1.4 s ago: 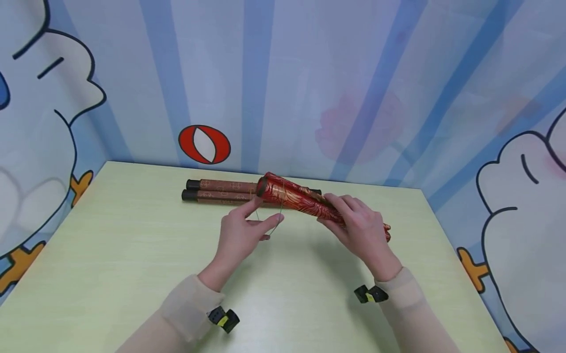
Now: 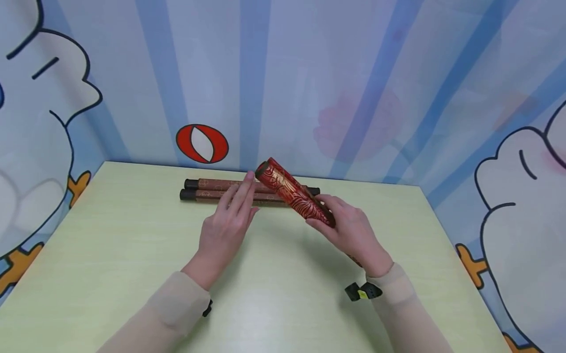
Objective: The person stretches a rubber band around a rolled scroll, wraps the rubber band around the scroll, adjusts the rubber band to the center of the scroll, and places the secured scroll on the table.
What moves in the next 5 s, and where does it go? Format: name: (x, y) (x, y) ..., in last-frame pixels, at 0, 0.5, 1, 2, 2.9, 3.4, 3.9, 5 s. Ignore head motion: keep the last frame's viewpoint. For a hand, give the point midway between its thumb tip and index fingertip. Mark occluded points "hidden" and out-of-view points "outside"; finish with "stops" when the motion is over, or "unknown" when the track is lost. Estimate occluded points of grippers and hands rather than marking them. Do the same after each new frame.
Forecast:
thin rubber band: (264, 179) (266, 184) (269, 194) (264, 201) (255, 205) (252, 208) hidden hidden
left hand: (259, 195) (253, 192) (257, 195) (262, 200) (262, 207) (264, 208) (260, 202) (260, 197)

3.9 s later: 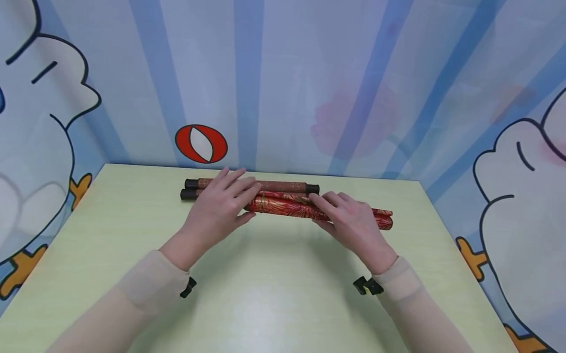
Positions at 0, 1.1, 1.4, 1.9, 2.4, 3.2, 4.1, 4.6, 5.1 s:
red and gold rolled scroll: (311, 209) (309, 205) (308, 206) (305, 203) (304, 203) (296, 196) (295, 197) (292, 198) (286, 199)
left hand: (259, 200) (259, 196) (259, 192) (254, 189) (259, 187) (248, 182) (250, 190) (243, 192) (246, 194)
right hand: (309, 208) (302, 205) (301, 204) (299, 200) (298, 198) (312, 195) (313, 196) (309, 196) (305, 197)

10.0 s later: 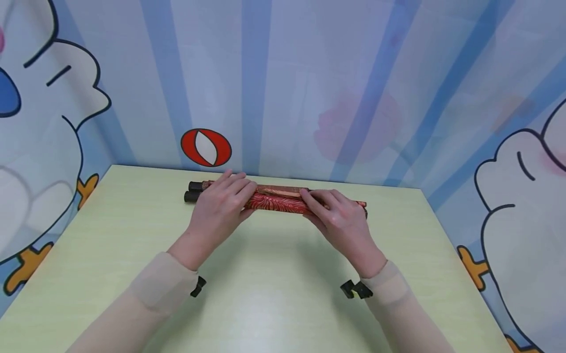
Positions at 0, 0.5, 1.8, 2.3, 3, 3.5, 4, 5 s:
left hand: (257, 198) (252, 196) (259, 198) (260, 201) (260, 196) (269, 196) (263, 198) (269, 195)

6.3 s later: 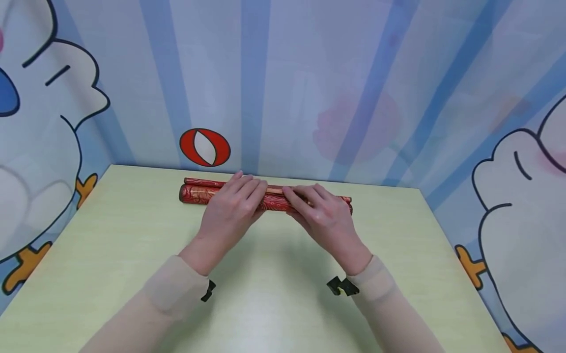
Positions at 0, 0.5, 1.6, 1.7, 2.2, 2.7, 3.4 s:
red and gold rolled scroll: (268, 199) (269, 199) (266, 199) (266, 199) (263, 199) (260, 209) (249, 217)
thin rubber band: hidden (271, 199) (267, 199) (267, 199) (265, 200) (261, 210) (250, 217)
left hand: (267, 195) (270, 196) (264, 196) (264, 196) (256, 200) (244, 211) (232, 228)
right hand: (285, 198) (284, 199) (282, 199) (282, 199) (280, 201) (274, 208) (263, 215)

